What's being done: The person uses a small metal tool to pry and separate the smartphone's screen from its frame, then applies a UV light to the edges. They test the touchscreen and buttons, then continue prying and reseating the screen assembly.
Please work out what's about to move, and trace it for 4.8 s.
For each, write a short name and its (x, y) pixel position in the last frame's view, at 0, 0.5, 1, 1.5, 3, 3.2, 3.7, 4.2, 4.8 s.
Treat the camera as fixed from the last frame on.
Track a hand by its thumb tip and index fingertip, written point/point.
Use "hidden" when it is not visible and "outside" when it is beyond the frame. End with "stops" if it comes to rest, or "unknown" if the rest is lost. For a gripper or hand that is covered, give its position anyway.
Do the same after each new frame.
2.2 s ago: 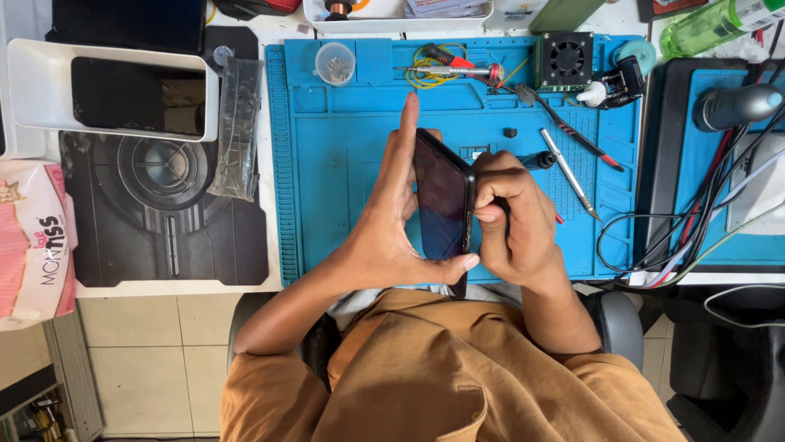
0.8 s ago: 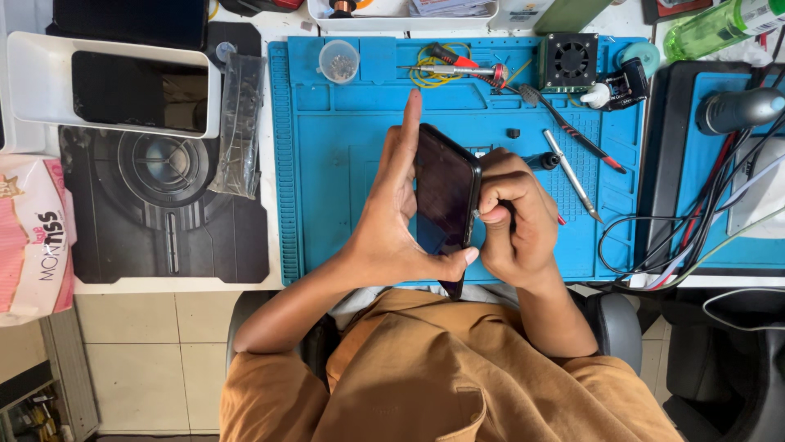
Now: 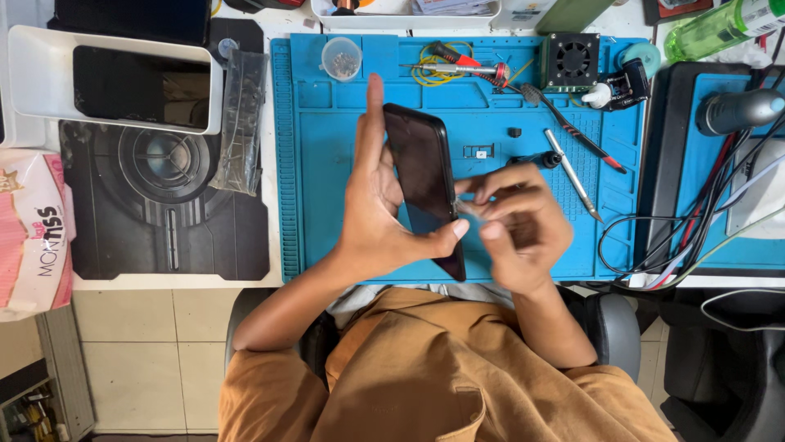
black smartphone: (424, 184) (457, 216) (457, 217) (463, 221) (445, 201) (447, 202) (448, 202) (463, 193) (465, 190)
left hand: (460, 227)/(368, 87) (478, 269)/(412, 107) (480, 268)/(410, 109) (482, 270)/(414, 114) (414, 154)/(421, 113) (415, 156)/(421, 118) (418, 156)/(422, 115) (454, 241)/(431, 101) (444, 194)/(430, 96)
right hand: (489, 220)/(493, 210) (516, 234)/(485, 120) (498, 236)/(462, 167) (503, 240)/(467, 176) (508, 191)/(408, 188) (505, 192)/(408, 189) (506, 192)/(416, 175) (528, 181)/(464, 169) (522, 168)/(464, 150)

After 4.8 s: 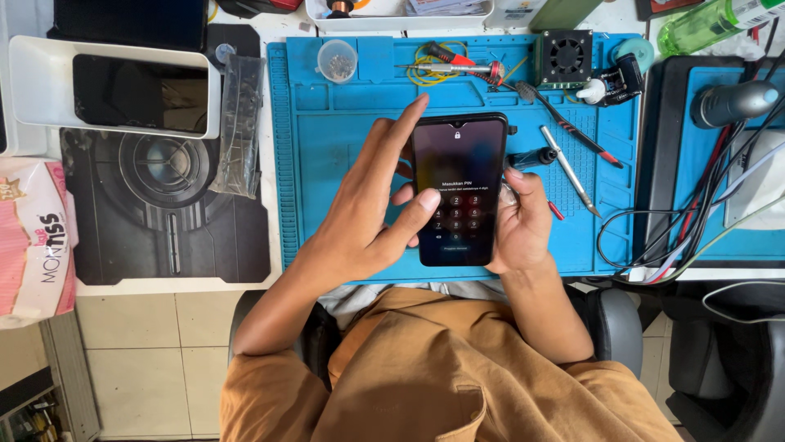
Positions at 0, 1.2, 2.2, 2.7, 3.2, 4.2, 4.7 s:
left hand: (436, 196)/(420, 98) (441, 206)/(429, 96) (439, 211)/(428, 96) (456, 240)/(405, 99) (471, 234)/(394, 90) (466, 249)/(406, 92) (464, 251)/(406, 99)
right hand: (516, 168)/(458, 151) (515, 167)/(439, 156) (520, 169)/(442, 161) (524, 161)/(447, 154) (519, 154)/(446, 137) (519, 155)/(434, 150) (521, 159)/(443, 146)

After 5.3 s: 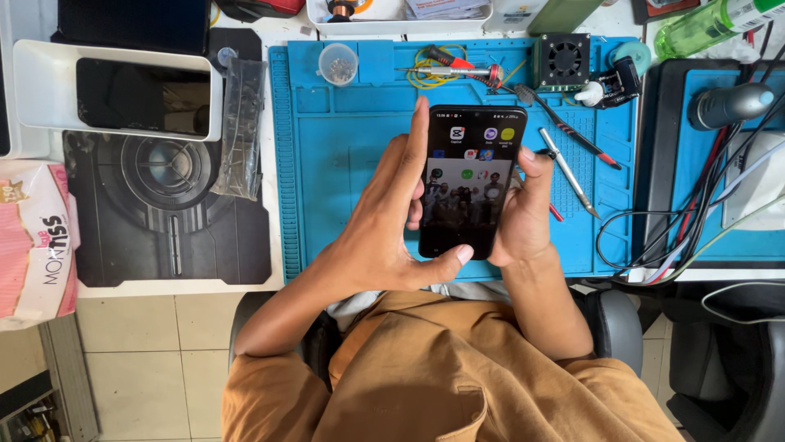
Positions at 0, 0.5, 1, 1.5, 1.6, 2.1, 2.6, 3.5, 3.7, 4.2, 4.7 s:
black smartphone: (469, 183) (469, 182) (467, 180) (464, 179) (464, 178) (465, 177) (466, 180) (467, 181) (466, 181) (443, 176) (440, 168)
left hand: (466, 250)/(411, 97) (467, 247)/(411, 96) (466, 247)/(411, 97) (464, 243)/(400, 101) (462, 242)/(402, 93) (466, 242)/(400, 99) (465, 244)/(404, 95) (465, 245)/(404, 96) (465, 245)/(401, 99) (477, 223)/(391, 97) (436, 214)/(414, 107)
right hand: (529, 146)/(438, 147) (528, 147)/(434, 144) (524, 150)/(443, 144) (518, 153)/(452, 145) (521, 156)/(454, 145) (520, 154)/(453, 142) (520, 154)/(448, 143) (520, 156)/(442, 148) (519, 158)/(441, 150) (522, 175)/(436, 149) (530, 177)/(511, 132)

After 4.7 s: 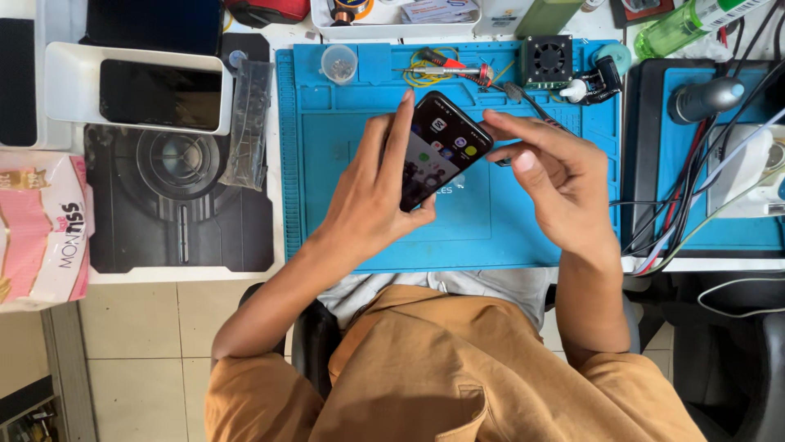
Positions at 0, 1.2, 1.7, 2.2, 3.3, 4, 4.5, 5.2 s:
black smartphone: (432, 153) (437, 172) (440, 167) (438, 174) (441, 205) (430, 188) (436, 199) (435, 198)
left hand: (430, 201)/(405, 92) (466, 206)/(435, 103) (462, 190)/(427, 102) (471, 199)/(434, 111) (471, 202)/(483, 170) (428, 199)/(444, 127) (430, 213)/(455, 191) (436, 210)/(433, 193)
right hand: (514, 154)/(496, 115) (476, 188)/(481, 171) (481, 173)/(494, 163) (475, 175)/(483, 150) (485, 180)/(494, 156) (710, 70)/(722, 61) unknown

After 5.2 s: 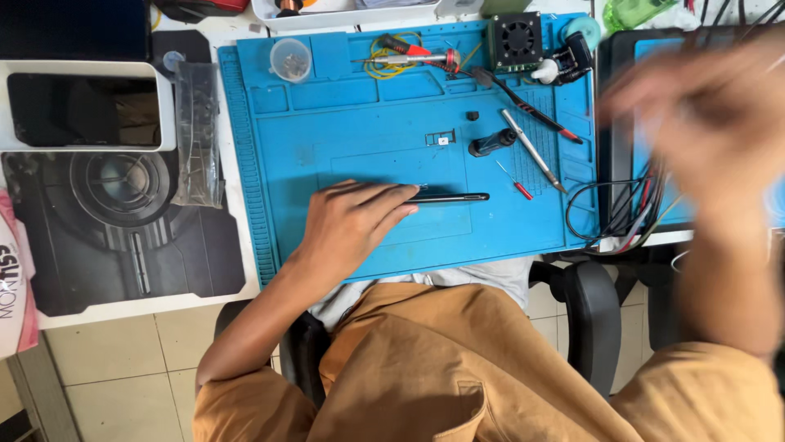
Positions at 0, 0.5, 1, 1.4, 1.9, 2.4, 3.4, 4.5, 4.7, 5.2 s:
black smartphone: (415, 198) (416, 196) (416, 194) (414, 193) (415, 193) (416, 193) (408, 191) (406, 192) (416, 199) (412, 178)
small thin pry pick: hidden (487, 191) (485, 188) (484, 188) (481, 198) (481, 202) (464, 198) (456, 185) (470, 195) (466, 183)
left hand: (416, 211)/(412, 193) (417, 209)/(414, 189) (417, 207)/(412, 189) (415, 206)/(412, 189) (417, 205)/(412, 188) (417, 206)/(414, 187) (418, 205)/(415, 185) (416, 214)/(412, 185) (406, 206)/(399, 183) (403, 181)/(391, 162)
right hand: (589, 149)/(597, 139) (494, 193)/(498, 184) (494, 191)/(496, 185) (492, 190)/(495, 185) (484, 196)/(492, 199) (482, 202)/(494, 205) (462, 202)/(474, 208) (467, 182)/(472, 187) (477, 189)/(478, 194) (466, 187)/(474, 190)

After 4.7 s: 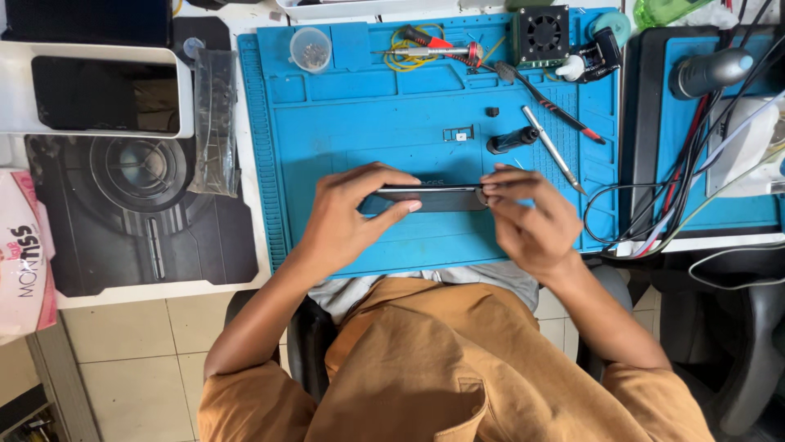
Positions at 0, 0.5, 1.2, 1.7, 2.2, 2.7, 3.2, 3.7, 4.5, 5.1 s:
black smartphone: (427, 198) (424, 176) (427, 179) (440, 178) (441, 182) (445, 185) (456, 192) (484, 191) (516, 185) (471, 197)
small thin pry pick: (482, 195) (479, 183) (474, 179) (478, 176) (483, 173) (488, 173) (497, 185) (524, 191) (536, 197) (508, 212)
left hand: (416, 204)/(410, 181) (414, 179)/(403, 159) (443, 185)/(438, 162) (453, 178)/(443, 152) (463, 185)/(463, 154) (474, 183)/(470, 161) (491, 187)/(480, 171) (521, 196)/(506, 180) (528, 194)/(527, 178) (502, 212)/(441, 157)
right hand: (489, 190)/(491, 194) (478, 187)/(487, 191) (472, 180)/(483, 187) (493, 190)/(506, 199) (485, 177)/(503, 181) (483, 176)/(506, 190) (511, 186)/(521, 196) (539, 189)/(554, 207) (543, 205)/(547, 205) (515, 212)/(532, 214)

